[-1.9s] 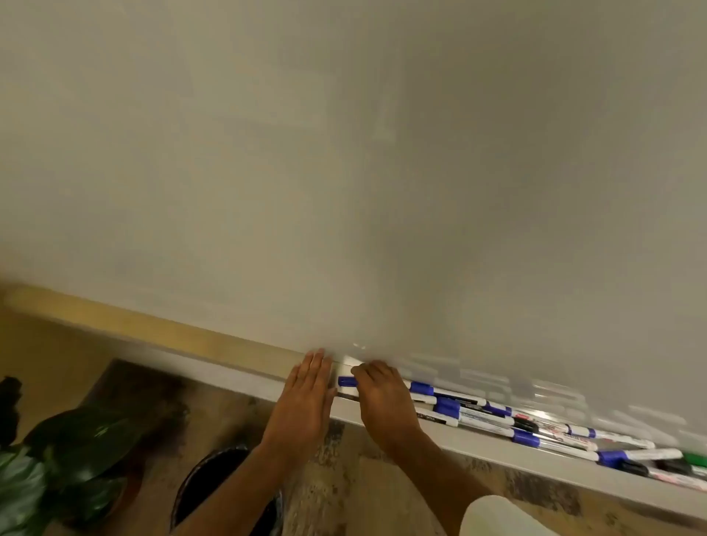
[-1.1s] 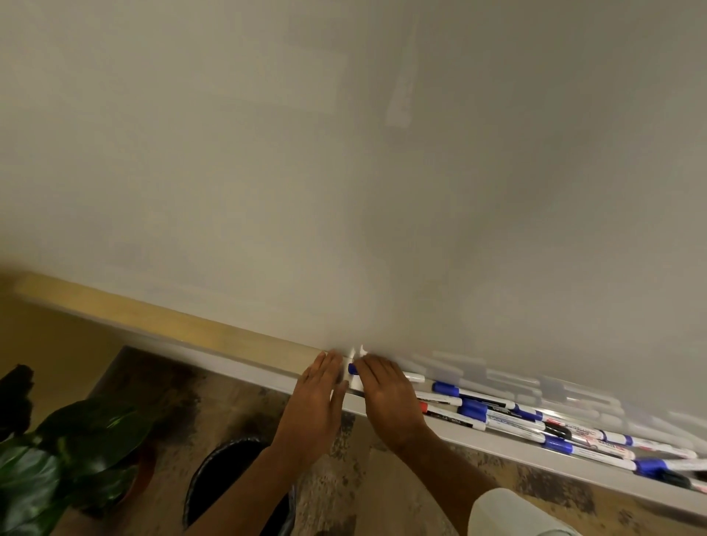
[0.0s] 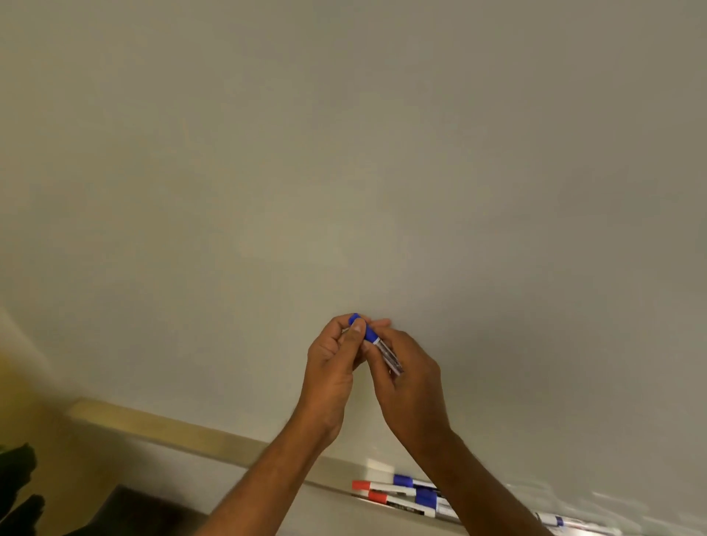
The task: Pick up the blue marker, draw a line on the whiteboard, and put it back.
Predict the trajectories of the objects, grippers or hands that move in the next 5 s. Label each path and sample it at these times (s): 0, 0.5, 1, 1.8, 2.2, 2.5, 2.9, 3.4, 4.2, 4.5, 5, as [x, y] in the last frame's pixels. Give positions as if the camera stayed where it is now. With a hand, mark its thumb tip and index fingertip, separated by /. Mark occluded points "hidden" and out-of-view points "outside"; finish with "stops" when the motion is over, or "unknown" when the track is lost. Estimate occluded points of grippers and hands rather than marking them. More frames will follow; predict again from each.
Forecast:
white marker with blue tip: [381, 349] [462, 333] [607, 173] [677, 4] [661, 74] [626, 183] outside [700, 98] [697, 254] [599, 324] [551, 350]
blue marker cap: [359, 325] [415, 257] [442, 117] [475, 29] [477, 28] [476, 29] [480, 31] [485, 29] [449, 141] [455, 233] [484, 295]
left hand: [358, 324]/[376, 322] [412, 259]/[430, 259] [444, 130]/[424, 82] [470, 44]/outside [467, 49]/outside [466, 48]/outside [466, 50]/outside [478, 52]/[472, 2] [445, 151]/[454, 141] [432, 213]/[450, 207] [451, 275]/[470, 263]
right hand: [368, 348]/[369, 327] [435, 314]/[434, 323] [603, 157]/[590, 114] outside [642, 47]/[634, 36] [599, 155]/[590, 163] outside [662, 88]/[659, 71] [609, 250]/[591, 222] [545, 307]/[510, 273] [517, 333]/[499, 305]

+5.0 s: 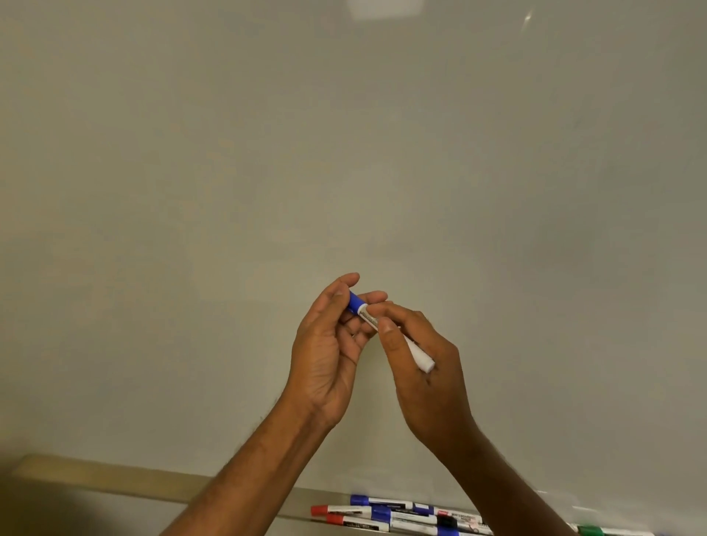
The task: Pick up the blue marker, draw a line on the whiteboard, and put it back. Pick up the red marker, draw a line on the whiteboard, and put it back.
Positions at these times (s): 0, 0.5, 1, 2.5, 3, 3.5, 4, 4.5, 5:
white marker with blue tip: [389, 330] [361, 414] [227, 520] outside hidden hidden hidden hidden hidden
blue marker cap: [350, 298] [323, 384] [217, 497] hidden hidden hidden hidden hidden hidden
red marker with mostly white barrel: [346, 511] [346, 511] [346, 511] [346, 511] [346, 511] [346, 511] [346, 511] [328, 508] [307, 466]
red marker cap: [319, 509] [319, 509] [319, 509] [319, 509] [319, 509] [319, 509] [319, 509] [312, 505] [295, 450]
left hand: [342, 290]/[358, 281] [311, 373]/[328, 358] [153, 524]/[146, 479] outside outside [268, 515]/[260, 481] [288, 489]/[281, 460] [282, 491]/[279, 461] [271, 448]/[275, 434]
right hand: [385, 326]/[373, 308] [358, 418]/[353, 394] [246, 526]/[248, 512] outside outside [324, 518]/[328, 496] outside/[322, 508] outside/[313, 508] [295, 460]/[294, 443]

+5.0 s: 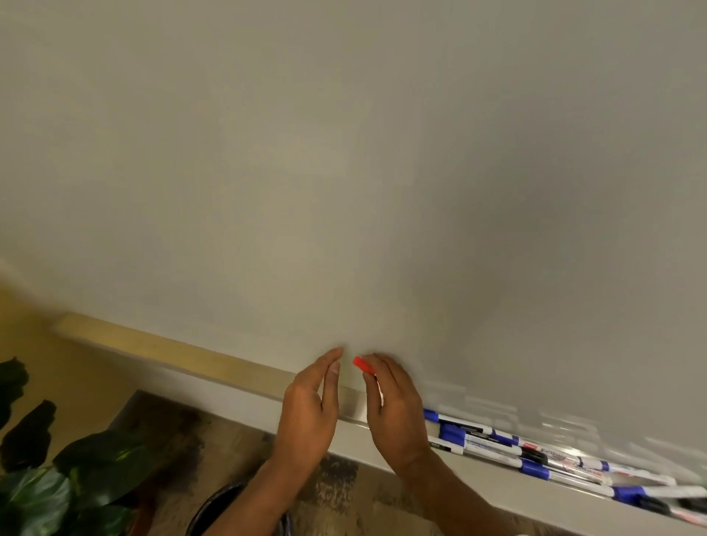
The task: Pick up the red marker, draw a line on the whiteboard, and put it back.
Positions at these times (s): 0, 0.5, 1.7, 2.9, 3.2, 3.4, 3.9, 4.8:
red marker with mostly white barrel: [378, 385] [460, 315] hidden hidden hidden hidden hidden hidden
red marker cap: [363, 366] [436, 280] hidden hidden hidden hidden hidden hidden
left hand: [337, 366]/[340, 345] [422, 273]/[440, 257] unknown
right hand: [363, 378]/[363, 357] [445, 291]/[453, 260] unknown

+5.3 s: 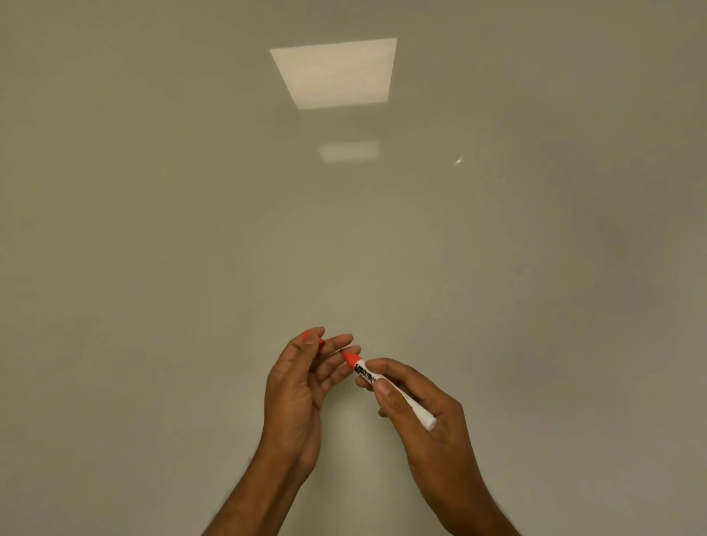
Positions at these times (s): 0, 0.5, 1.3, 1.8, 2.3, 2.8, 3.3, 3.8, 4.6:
red marker with mostly white barrel: [390, 390] [339, 419] [254, 525] outside outside outside outside outside hidden
red marker cap: [312, 338] [280, 401] [167, 529] outside outside outside outside hidden hidden
left hand: [312, 338]/[326, 332] [287, 385]/[303, 370] [193, 507]/[214, 488] outside outside outside outside outside outside
right hand: [378, 387]/[367, 366] [325, 420]/[312, 393] outside/[216, 530] outside outside outside outside outside outside

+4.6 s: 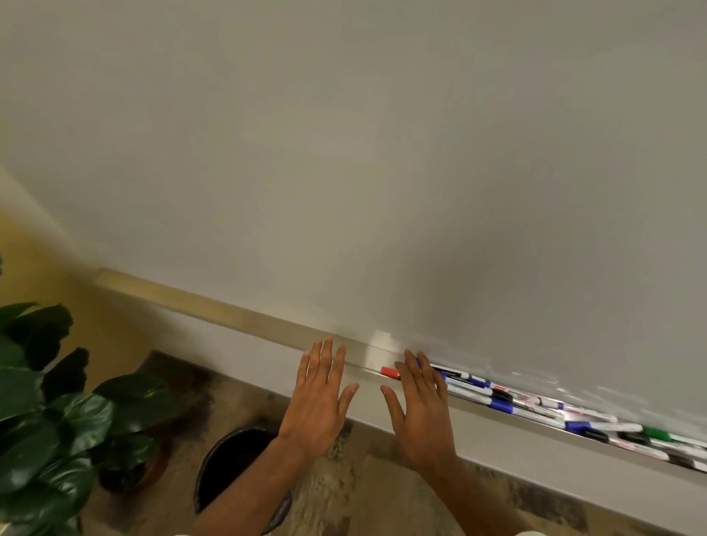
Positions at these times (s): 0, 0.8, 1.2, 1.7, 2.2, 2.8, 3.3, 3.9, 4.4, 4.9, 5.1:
red marker with black label: [407, 378] [407, 378] [407, 378] [407, 371] [414, 333] [487, 240] [629, 144] outside hidden hidden hidden
red marker cap: [390, 372] [390, 372] [390, 372] [386, 365] [397, 320] [462, 208] [584, 96] outside outside outside outside
left hand: [356, 382]/[341, 342] [398, 375]/[381, 341] [395, 373]/[379, 341] [386, 358]/[379, 335] [391, 322]/[393, 311] [459, 213]/[481, 217] [599, 101]/[614, 117] outside outside outside unknown
right hand: [388, 388]/[398, 363] [400, 413]/[402, 380] [398, 396]/[395, 372] [394, 389]/[391, 367] [406, 331]/[402, 318] [480, 226]/[465, 217] [622, 110]/[580, 176] outside unknown

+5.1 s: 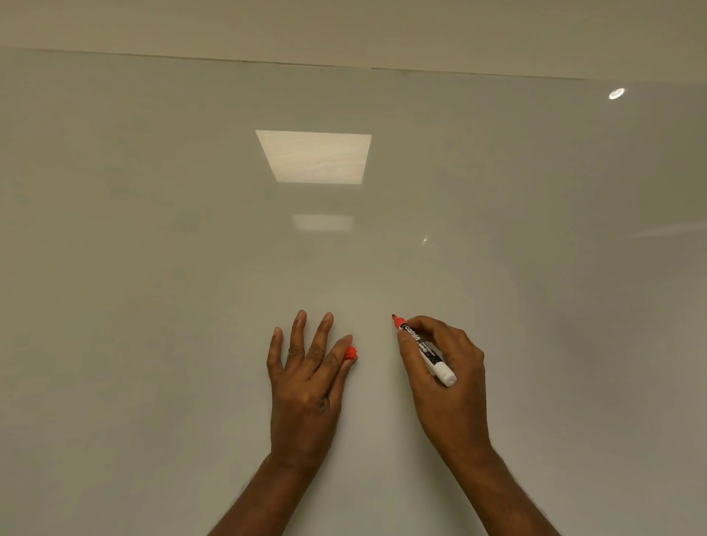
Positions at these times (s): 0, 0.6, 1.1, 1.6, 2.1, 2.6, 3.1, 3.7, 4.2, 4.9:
red marker with black label: [425, 351] [444, 445] [434, 352] [447, 468] [420, 499] outside outside outside outside outside
red marker cap: [350, 353] [352, 353] [351, 354] [351, 354] [330, 414] [240, 479] outside outside outside outside
left hand: [349, 358]/[344, 330] [348, 358]/[343, 331] [349, 359]/[342, 332] [348, 359]/[341, 333] [335, 418]/[333, 389] [234, 467]/[260, 444] [195, 534]/[221, 504] outside outside outside
right hand: [411, 336]/[410, 324] [426, 427]/[424, 416] [417, 340]/[420, 322] [430, 441]/[429, 425] [390, 492]/[389, 473] outside/[265, 519] outside outside outside outside

